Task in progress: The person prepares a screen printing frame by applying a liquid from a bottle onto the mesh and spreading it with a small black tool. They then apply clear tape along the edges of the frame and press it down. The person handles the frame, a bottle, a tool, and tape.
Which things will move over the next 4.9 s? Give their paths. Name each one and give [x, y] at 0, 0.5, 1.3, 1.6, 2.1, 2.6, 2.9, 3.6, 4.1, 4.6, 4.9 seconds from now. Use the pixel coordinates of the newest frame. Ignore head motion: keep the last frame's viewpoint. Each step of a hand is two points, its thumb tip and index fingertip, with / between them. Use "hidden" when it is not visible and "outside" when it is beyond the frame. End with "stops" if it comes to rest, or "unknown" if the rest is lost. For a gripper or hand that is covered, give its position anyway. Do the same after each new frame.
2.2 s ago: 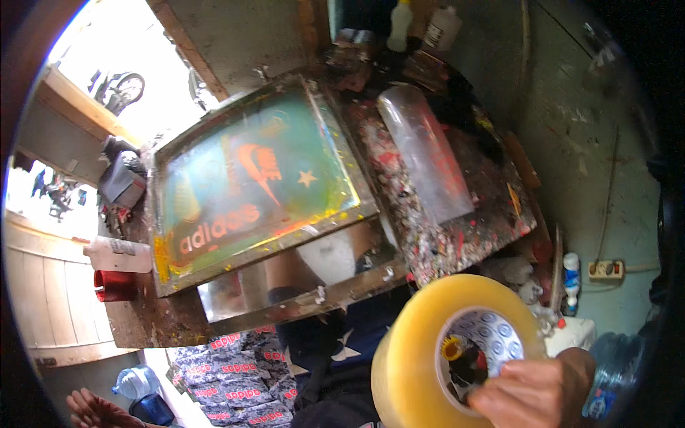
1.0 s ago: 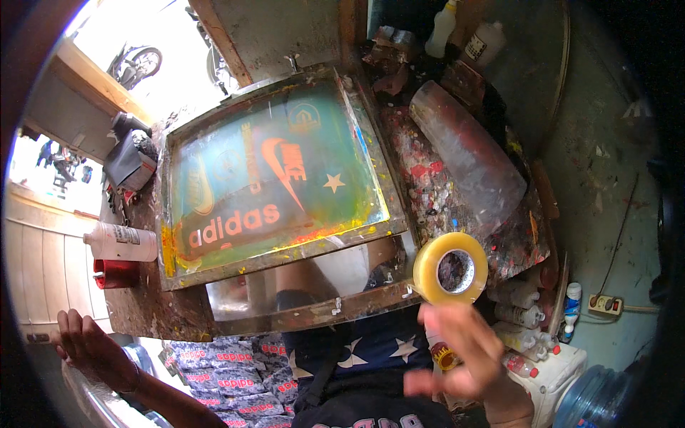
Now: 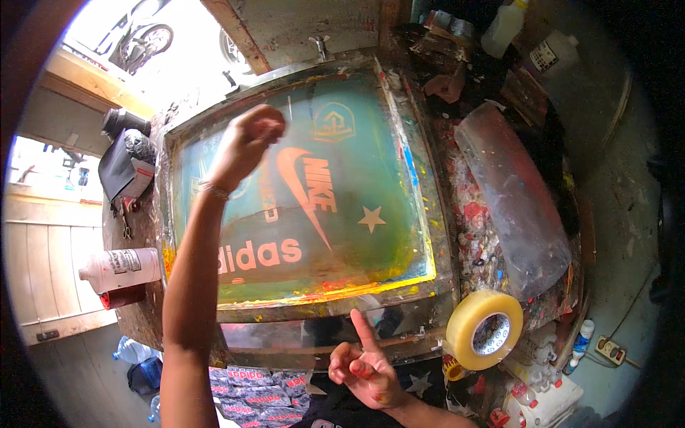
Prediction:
roll of clear yellowish tape: [484, 331] [484, 331] [484, 331] [484, 331] [484, 331] [484, 331] [486, 328] [485, 322] [482, 318] [444, 395] [443, 393]
strip of clear tape: [321, 219] [332, 218] [334, 235] [333, 210] [333, 210] hidden hidden hidden hidden hidden hidden
strip of clear tape: hidden hidden hidden hidden hidden hidden hidden hidden hidden [382, 397] [369, 387]
left hand: [277, 128]/[279, 127] [325, 143]/[321, 123] [354, 262]/[334, 188] [359, 284]/[357, 226] [345, 194]/[337, 148] [360, 275]/[357, 211] [404, 342]/[414, 294] [428, 324]/[453, 291] [439, 338]/[441, 332] [309, 393]/[312, 396] [298, 407]/[291, 409]
right hand: [359, 366]/[352, 311] [345, 370]/[346, 310] [333, 362]/[337, 305] [297, 393]/[285, 354] [360, 369]/[352, 342] [416, 376]/[412, 357] [462, 358]/[476, 340] [458, 356]/[476, 338] [457, 356]/[474, 339] [430, 418]/[455, 373] [434, 405]/[434, 371]

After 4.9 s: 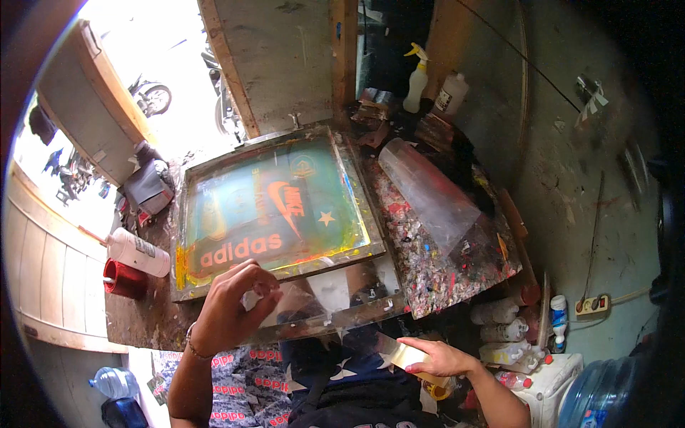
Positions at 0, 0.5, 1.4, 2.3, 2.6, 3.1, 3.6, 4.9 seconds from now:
roll of clear yellowish tape: [412, 361] [456, 342] [440, 278] stops
strip of clear tape: [332, 321] [259, 354] [98, 393] [144, 234] [278, 220] [295, 229] stops
left hand: [276, 290]/[271, 287] [112, 377]/[106, 371] [59, 347]/[65, 347] [119, 206]/[118, 189] [258, 169]/[259, 168] [285, 183]/[279, 173] [289, 190]/[272, 166] [296, 206]/[291, 184]
right hand: [405, 370]/[398, 343] [439, 387]/[439, 378] [411, 306]/[412, 292] [355, 319]/[351, 292] [287, 303]/[291, 275] [280, 304]/[294, 284] [278, 302]/[294, 283] [326, 307]/[323, 290]

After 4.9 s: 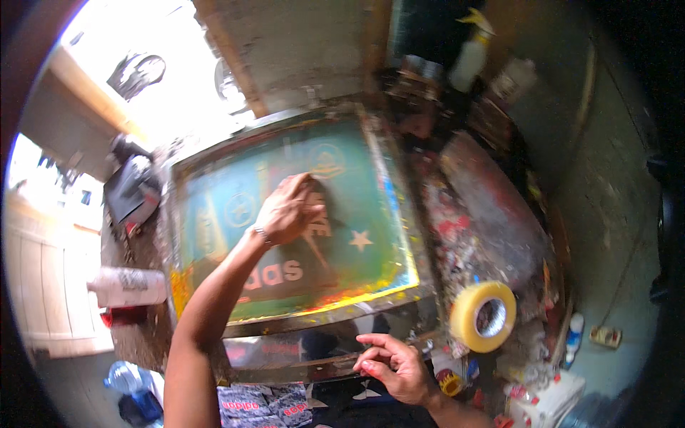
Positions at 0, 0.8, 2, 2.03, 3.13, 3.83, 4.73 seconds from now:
roll of clear yellowish tape: [484, 316] [485, 313] [466, 386] [460, 387] [454, 402] [513, 426] [484, 317]
strip of clear tape: hidden hidden hidden hidden [349, 426] hidden outside
left hand: [317, 211]/[309, 180] [435, 345]/[441, 304] [430, 383]/[433, 378] [427, 382]/[428, 377] outside/[214, 423] unknown
right hand: [363, 365]/[358, 339] [464, 351]/[485, 324] [455, 406]/[472, 379] [451, 408]/[466, 383] [444, 422]/[442, 395] outside [459, 402]/[479, 367]

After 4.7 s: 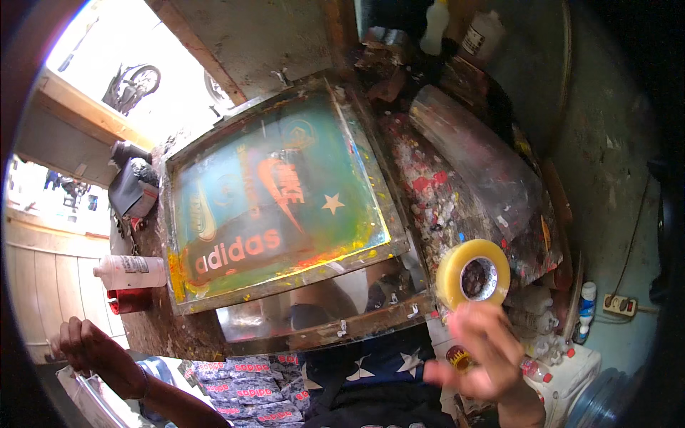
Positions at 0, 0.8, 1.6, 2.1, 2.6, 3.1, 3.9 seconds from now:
strip of clear tape: [96, 401] [289, 210] [360, 194] [360, 194] [360, 194] [353, 179] [353, 179]
left hand: [65, 349]/[58, 352] [210, 134]/[212, 118] [343, 141]/[334, 124] [340, 141]/[324, 118] [359, 173]/[318, 127] [383, 243]/[362, 188] [416, 268]/[393, 229]
right hand: [434, 370]/[451, 326] [377, 323]/[377, 273] [389, 307]/[382, 266] [384, 310]/[381, 265] [370, 311]/[380, 261] [345, 326]/[336, 298] [475, 322]/[469, 303]

